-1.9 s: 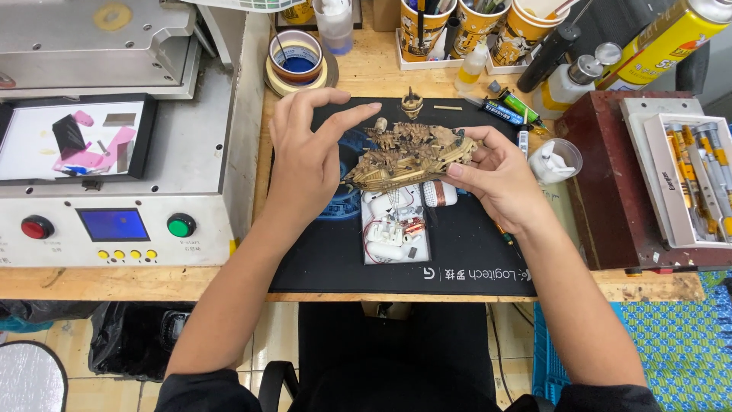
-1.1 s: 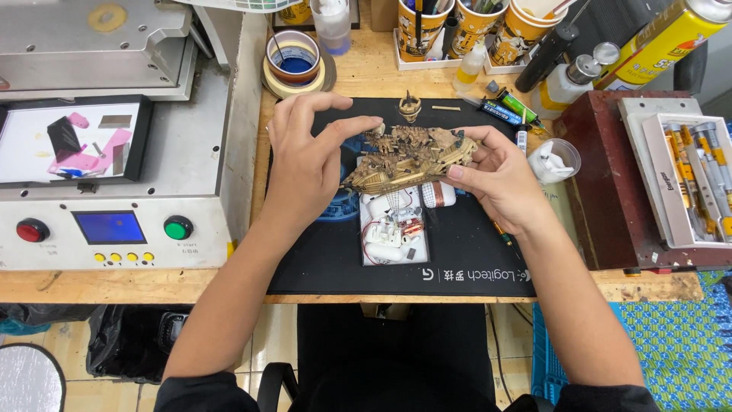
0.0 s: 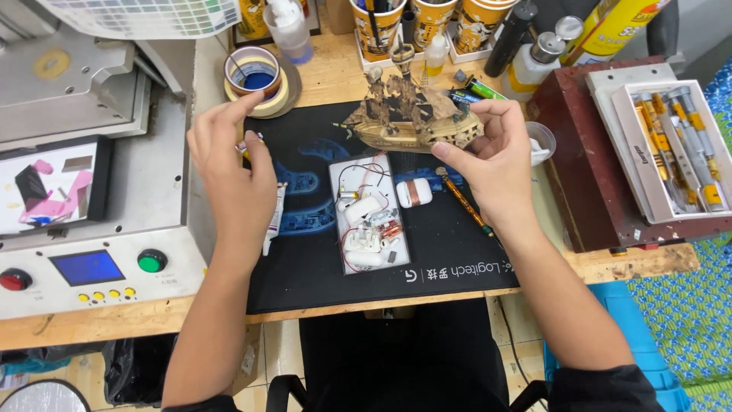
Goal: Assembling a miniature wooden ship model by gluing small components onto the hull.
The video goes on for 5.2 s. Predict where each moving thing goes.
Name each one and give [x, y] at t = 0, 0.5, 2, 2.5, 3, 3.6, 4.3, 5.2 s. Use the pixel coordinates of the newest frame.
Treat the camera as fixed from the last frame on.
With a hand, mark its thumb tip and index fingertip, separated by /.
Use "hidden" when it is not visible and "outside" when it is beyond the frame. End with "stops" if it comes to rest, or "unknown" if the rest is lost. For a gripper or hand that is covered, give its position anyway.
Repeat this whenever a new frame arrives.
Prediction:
miniature wooden ship model: [412, 120] [406, 120] [393, 162] [396, 118] [367, 62] [360, 71] stops
left hand: [247, 136]/[260, 95] [259, 133]/[278, 99] [264, 130]/[268, 111] [201, 122]/[187, 95] [223, 131]/[207, 106] [233, 133]/[223, 107] [374, 226]/[355, 225] [369, 217]/[359, 210]
right hand: [443, 143]/[478, 106] [443, 139]/[475, 99] [441, 149]/[421, 127] [442, 130]/[441, 96] [399, 70]/[414, 37] [386, 76]/[400, 45] [389, 84]/[405, 54] [390, 84]/[400, 51]

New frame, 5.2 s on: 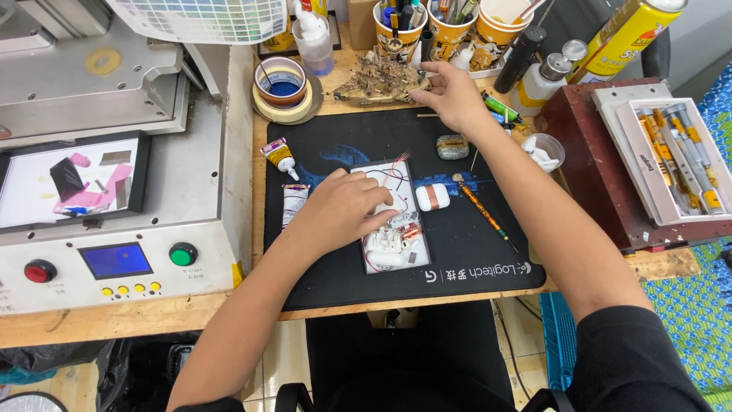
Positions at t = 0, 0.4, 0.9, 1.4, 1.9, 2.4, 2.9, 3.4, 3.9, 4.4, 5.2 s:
orange patterned craft knife: [482, 209] [482, 209] [482, 209] [482, 209] [482, 209] [482, 209] [482, 209] [482, 209] [494, 213] [496, 130] [493, 175]
left hand: [395, 215]/[384, 209] [394, 206]/[372, 212] [390, 196]/[370, 204] [388, 193]/[369, 201] [388, 187]/[370, 197] [385, 183]/[367, 197] [347, 148]/[342, 184] [427, 313]/[425, 282] outside [396, 125]/[400, 129] [432, 178]/[434, 174]
right hand: [412, 94]/[421, 64] [415, 94]/[426, 63] [422, 93]/[429, 66] [415, 98]/[426, 64] [419, 103]/[428, 64] [423, 105]/[434, 69] [448, 145]/[460, 151] [449, 193]/[458, 189] [492, 211]/[487, 191] [501, 112]/[484, 120] [451, 177]/[443, 168]

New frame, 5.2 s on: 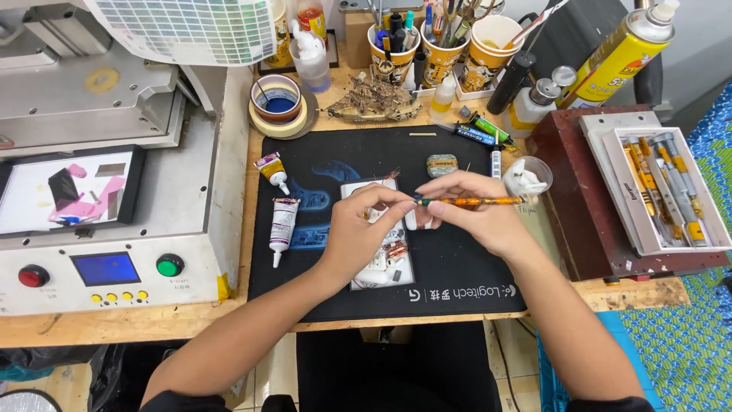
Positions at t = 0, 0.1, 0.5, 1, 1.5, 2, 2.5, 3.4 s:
orange patterned craft knife: [471, 201] [470, 199] [477, 197] [495, 192] [489, 197] [496, 196] [467, 224] [452, 204]
left hand: [411, 202]/[413, 198] [410, 201]/[412, 198] [404, 198]/[412, 199] [366, 183]/[374, 182] [402, 200]/[402, 195] [321, 146]/[338, 170] [361, 160]/[358, 165] [386, 230]/[390, 226]
right hand: [431, 201]/[423, 192] [427, 202]/[419, 194] [434, 198]/[424, 191] [445, 190]/[437, 188] [443, 197]/[434, 197] [455, 174]/[445, 167] [423, 207]/[419, 201] [430, 195]/[431, 193]

